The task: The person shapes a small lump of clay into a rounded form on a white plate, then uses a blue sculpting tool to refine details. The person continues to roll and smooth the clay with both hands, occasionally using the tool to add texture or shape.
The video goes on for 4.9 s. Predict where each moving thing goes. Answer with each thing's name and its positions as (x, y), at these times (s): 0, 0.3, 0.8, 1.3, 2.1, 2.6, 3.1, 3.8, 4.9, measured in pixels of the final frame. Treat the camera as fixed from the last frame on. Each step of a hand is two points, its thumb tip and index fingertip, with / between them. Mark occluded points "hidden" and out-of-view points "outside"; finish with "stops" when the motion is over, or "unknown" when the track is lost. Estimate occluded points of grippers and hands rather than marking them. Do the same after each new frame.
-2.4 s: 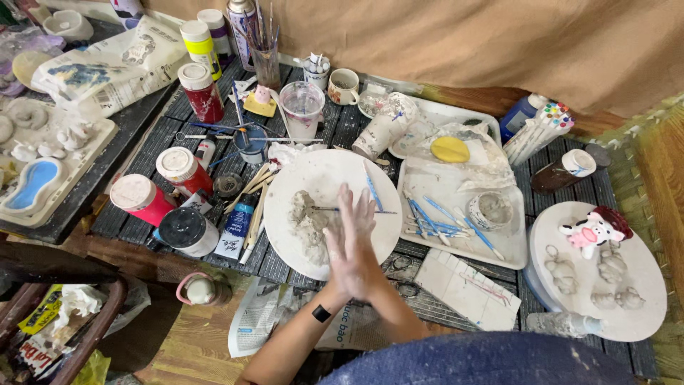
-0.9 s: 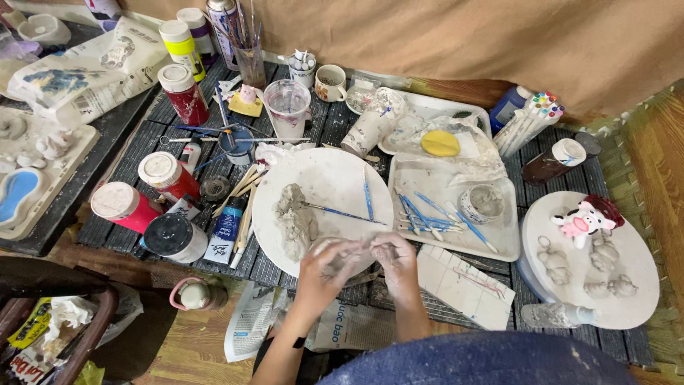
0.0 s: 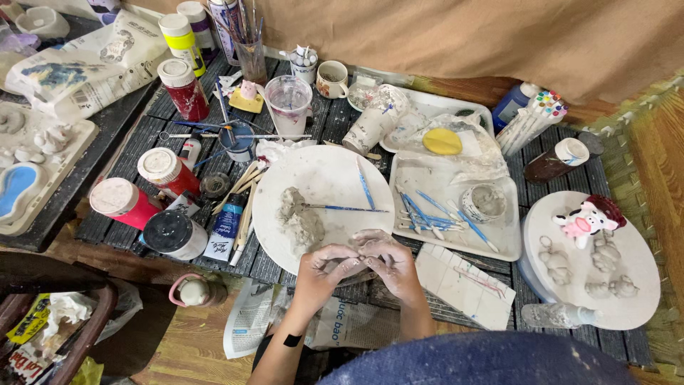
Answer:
small pinch of grey clay: (358, 252) (369, 243) (381, 238) (369, 239) (357, 251) (358, 250) (358, 252) (355, 252) (351, 252)
left hand: (355, 261)/(356, 256) (348, 259)/(351, 249) (320, 248)/(326, 243) (347, 263)/(351, 252) (354, 263)/(358, 255) (357, 265)/(359, 257) (352, 264)/(355, 254) (354, 264)/(355, 250) (347, 260)/(344, 247)
right hand: (364, 260)/(363, 254) (374, 255)/(378, 248) (376, 252)/(380, 246) (370, 255)/(371, 251) (361, 261)/(360, 253) (361, 259)/(359, 253) (362, 259)/(353, 254) (360, 259)/(358, 253) (353, 261)/(354, 251)

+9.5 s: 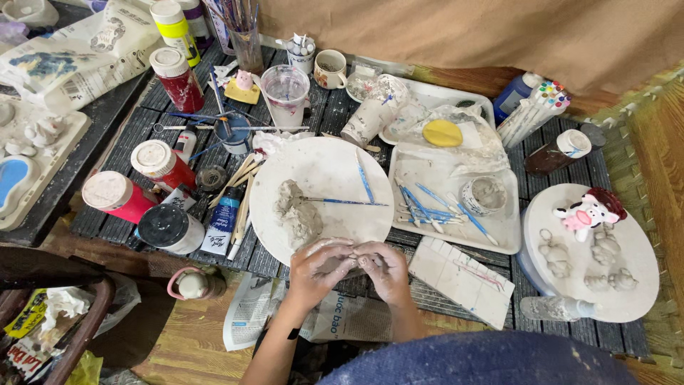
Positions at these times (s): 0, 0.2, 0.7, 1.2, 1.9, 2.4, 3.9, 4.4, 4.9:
small grey clay figure: hidden hidden hidden (333, 257) (352, 238) (363, 243) (368, 237) (361, 234) (360, 232)
small pinch of grey clay: (356, 255) (356, 254) (358, 251) (357, 243) (376, 245) (377, 243) hidden hidden hidden
left hand: (353, 262)/(349, 249) (350, 261)/(349, 247) (357, 266)/(349, 248) (344, 266)/(321, 246) (354, 262)/(351, 224) (368, 257)/(364, 227) (355, 253)/(356, 230) (347, 243)/(347, 229) (344, 241)/(343, 229)
right hand: (362, 257)/(359, 252) (364, 259)/(360, 250) (361, 252)/(360, 246) (360, 243)/(358, 236) (380, 240)/(377, 232) (379, 247)/(381, 237) (367, 247)/(371, 225) (359, 246)/(366, 224) (360, 242)/(364, 219)

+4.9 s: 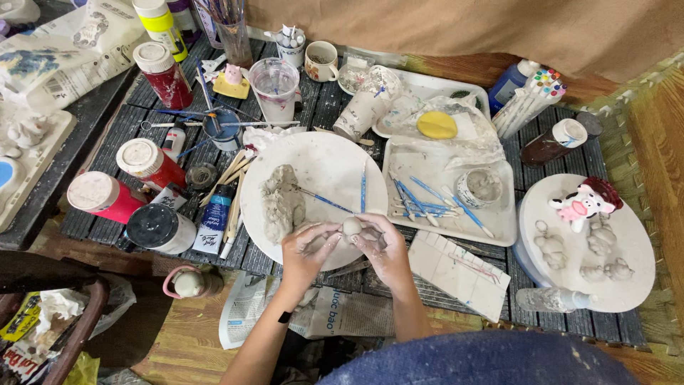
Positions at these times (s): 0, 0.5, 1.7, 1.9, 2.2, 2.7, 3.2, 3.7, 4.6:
small grey clay figure: (353, 229) (349, 230) (345, 231) (345, 231) (345, 232) (341, 235) stops
left hand: (337, 238)/(336, 226) (334, 237)/(334, 225) (333, 241)/(330, 225) (333, 241)/(323, 219) (330, 240)/(330, 229) (325, 237)/(325, 227) (332, 242)/(321, 220) (333, 244)/(322, 224) (334, 245)/(323, 226)
right hand: (353, 239)/(357, 216) (349, 239)/(353, 218) (347, 239)/(349, 220) (347, 239)/(350, 219) (346, 241)/(350, 220) (340, 245)/(342, 224) (341, 238)/(343, 227) (340, 241)/(342, 231) (343, 242)/(345, 233)

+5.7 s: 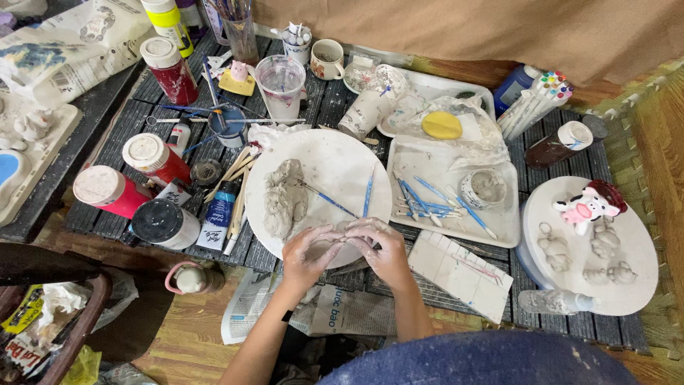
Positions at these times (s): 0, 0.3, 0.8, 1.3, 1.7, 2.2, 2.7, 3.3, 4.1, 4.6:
small grey clay figure: (342, 231) (343, 231) (344, 230) (341, 231) (341, 232) (343, 235) (349, 242) (329, 243) (333, 243) (334, 243)
blue sculpting tool: (369, 194) (369, 194) (369, 194) (369, 194) (369, 194) (369, 194) (369, 194) (366, 191) (388, 266) (380, 265)
left hand: (340, 245)/(330, 225) (340, 244)/(329, 224) (329, 240)/(320, 220) (329, 241)/(320, 220) (330, 242)/(320, 220) (324, 239)/(316, 222) (347, 265)/(338, 227) (336, 259)/(323, 230) (340, 257)/(327, 230) (342, 258)/(328, 230)
right hand: (350, 239)/(349, 230) (358, 236)/(357, 225) (354, 234)/(353, 214) (354, 238)/(346, 218) (342, 243)/(347, 220) (337, 245)/(344, 225) (347, 251)/(350, 222) (379, 201)/(364, 191) (380, 262)/(390, 260) (374, 260)/(383, 259)

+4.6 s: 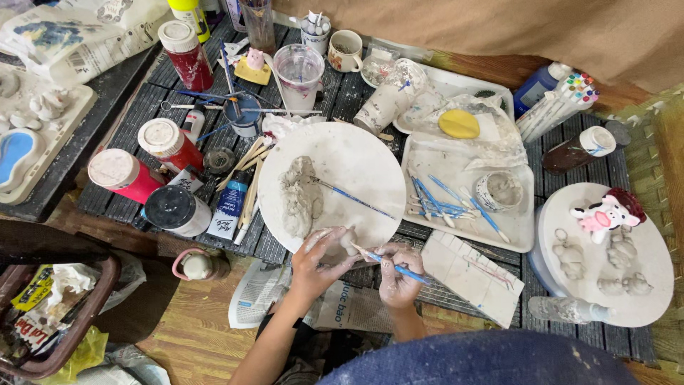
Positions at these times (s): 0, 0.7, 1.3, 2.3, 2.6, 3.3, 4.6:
small grey clay figure: (347, 241) (348, 241) (349, 240) (347, 241) (344, 241) (329, 243) (332, 244)
blue sculpting tool: (393, 266) (396, 267) (397, 266) (400, 267) (430, 258) (362, 216) (362, 216)
thin blue paintbrush: (353, 198) (353, 198) (353, 198) (353, 198) (353, 198) (345, 202) (306, 45)
left hand: (354, 256)/(342, 228) (355, 256)/(341, 228) (356, 256)/(343, 228) (354, 258)/(343, 229) (351, 256)/(338, 230) (335, 257)/(323, 228) (337, 260)/(327, 229)
right hand: (386, 260)/(395, 259) (387, 260)/(395, 260) (387, 258)/(394, 259) (388, 257)/(395, 260) (410, 242)/(417, 247) (368, 218)/(371, 210) (318, 59)/(320, 54)

